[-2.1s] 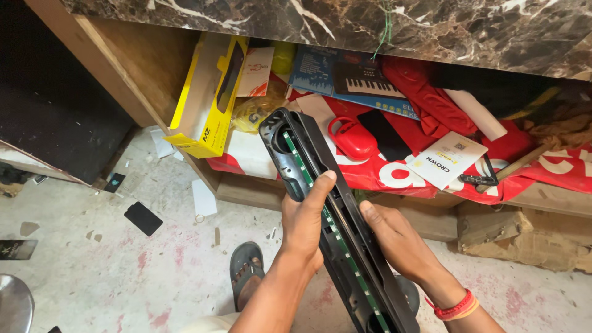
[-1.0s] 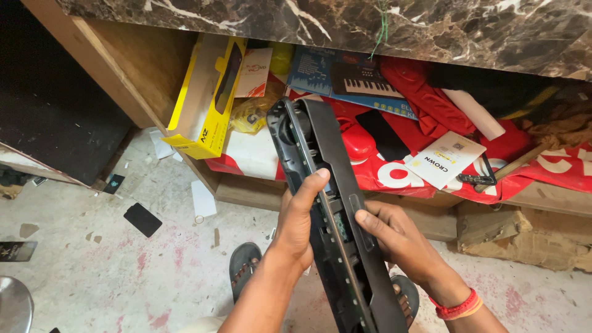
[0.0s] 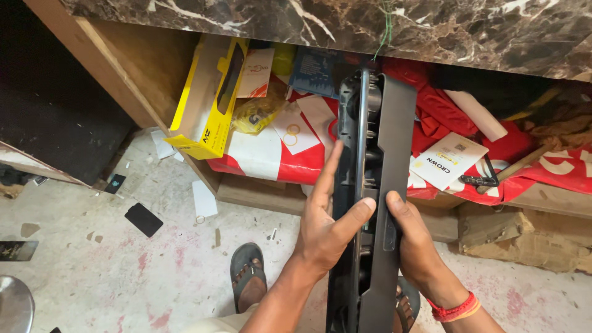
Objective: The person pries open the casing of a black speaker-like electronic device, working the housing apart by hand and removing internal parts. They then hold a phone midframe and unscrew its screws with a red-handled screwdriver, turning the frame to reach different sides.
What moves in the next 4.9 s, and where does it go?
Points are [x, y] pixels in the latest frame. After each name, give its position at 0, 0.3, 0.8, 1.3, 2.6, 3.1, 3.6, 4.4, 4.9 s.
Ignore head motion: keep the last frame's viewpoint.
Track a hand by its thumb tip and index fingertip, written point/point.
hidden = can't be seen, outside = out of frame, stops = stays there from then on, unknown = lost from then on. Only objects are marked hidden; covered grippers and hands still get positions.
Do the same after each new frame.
black soundbar speaker: [372, 205] [363, 204] [352, 207] [356, 207] [359, 203] [352, 201] [361, 199] [373, 190] [375, 188]
left hand: [372, 202]/[341, 140] [361, 215]/[350, 146] [349, 223]/[344, 158] [351, 225]/[345, 161] [354, 218]/[351, 158] [340, 218]/[340, 160] [343, 207]/[343, 156] [364, 183]/[352, 150] [362, 193]/[356, 150]
right hand: [395, 193]/[363, 197] [400, 190]/[363, 193] [394, 194]/[357, 196] [393, 209]/[365, 207] [378, 211]/[363, 200] [365, 211]/[352, 203] [364, 213]/[357, 199] [363, 215]/[370, 181] [369, 214]/[370, 188]

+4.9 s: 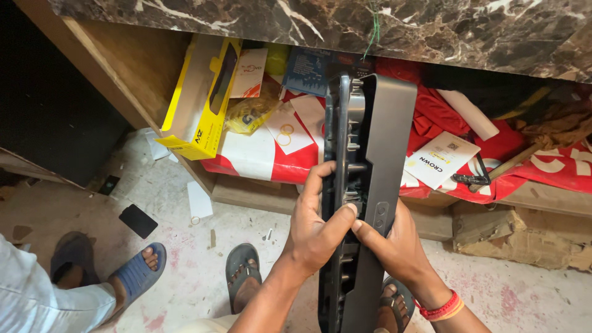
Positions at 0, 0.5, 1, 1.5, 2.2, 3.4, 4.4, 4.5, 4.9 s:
black soundbar speaker: [363, 202] [362, 199] [369, 189] [375, 182] [369, 183] [395, 172] [367, 201] [371, 203] [375, 210]
left hand: [350, 207]/[345, 168] [349, 208]/[346, 168] [351, 222]/[350, 177] [344, 229]/[344, 186] [349, 196]/[332, 154] [397, 218]/[354, 175] [363, 197]/[354, 165] [369, 204]/[348, 154] [376, 219]/[369, 171]
right hand: [358, 224]/[360, 200] [356, 222]/[358, 199] [357, 229]/[364, 198] [353, 233]/[358, 199] [345, 221]/[356, 188] [366, 225]/[374, 201] [372, 195]/[361, 195] [377, 194]/[365, 194] [392, 193]/[372, 193]

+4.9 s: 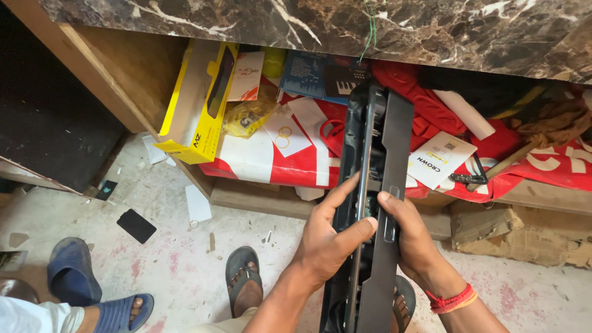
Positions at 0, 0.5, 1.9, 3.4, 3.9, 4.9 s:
black soundbar speaker: [370, 213] [364, 212] [362, 212] [361, 199] [365, 194] [364, 193]
left hand: [371, 223]/[363, 175] [365, 211]/[358, 169] [361, 214]/[357, 170] [383, 217]/[358, 174] [384, 232]/[355, 168] [383, 230]/[355, 168]
right hand: [386, 195]/[367, 195] [373, 205]/[361, 193] [372, 205]/[363, 204] [383, 201]/[367, 178] [384, 208]/[370, 175] [383, 206]/[367, 175]

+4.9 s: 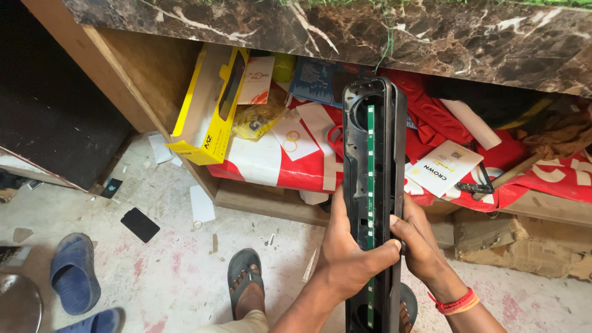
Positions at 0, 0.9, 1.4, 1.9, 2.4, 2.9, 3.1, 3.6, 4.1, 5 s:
black soundbar speaker: [374, 205] [373, 205] [372, 205] [372, 205] [372, 205] [374, 219] [373, 233] [372, 258] [391, 259] [414, 233]
left hand: [395, 245]/[366, 180] [394, 244]/[366, 179] [392, 244]/[366, 180] [392, 243]/[362, 179] [392, 244]/[362, 180] [402, 249]/[360, 191] [403, 256]/[359, 205] [400, 279]/[355, 234] [396, 282]/[377, 226] [414, 261]/[393, 206]
right hand: [393, 220]/[376, 186] [393, 220]/[376, 186] [391, 219]/[375, 187] [391, 220]/[375, 185] [390, 219]/[375, 185] [394, 225]/[374, 189] [390, 232]/[366, 199] [388, 254]/[362, 222] [410, 257]/[383, 221] [420, 243]/[398, 214]

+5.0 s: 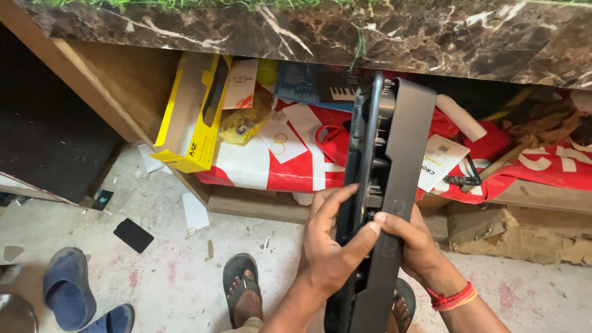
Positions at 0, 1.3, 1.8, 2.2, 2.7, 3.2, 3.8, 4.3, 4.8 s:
black soundbar speaker: [377, 207] [376, 210] [379, 207] [378, 209] [374, 220] stops
left hand: [373, 226]/[358, 185] [372, 229]/[364, 178] [373, 233]/[367, 180] [365, 232]/[357, 182] [364, 222]/[360, 182] [364, 217]/[363, 181] [360, 220]/[361, 184] stops

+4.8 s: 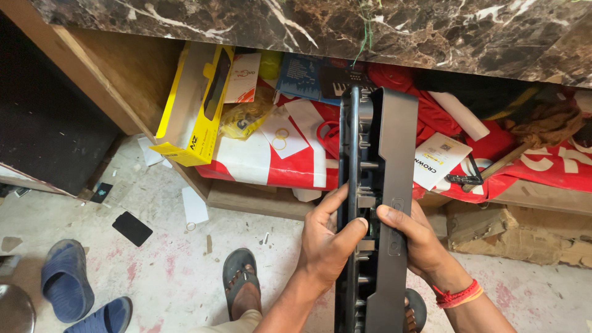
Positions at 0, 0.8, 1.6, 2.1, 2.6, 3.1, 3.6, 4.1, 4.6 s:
left hand: [360, 220]/[367, 181] [358, 217]/[363, 181] [360, 212]/[364, 182] [361, 210]/[363, 179] [361, 205]/[362, 178] [360, 206]/[363, 181] [362, 204]/[365, 179] [360, 204]/[367, 191] [363, 212]/[369, 202]
right hand: [387, 209]/[371, 192] [389, 206]/[375, 190] [404, 188]/[368, 195] [406, 187]/[369, 191] [405, 187]/[368, 191] [399, 189]/[365, 195] [402, 190]/[367, 193] [399, 191]/[367, 196] [396, 197]/[368, 207]

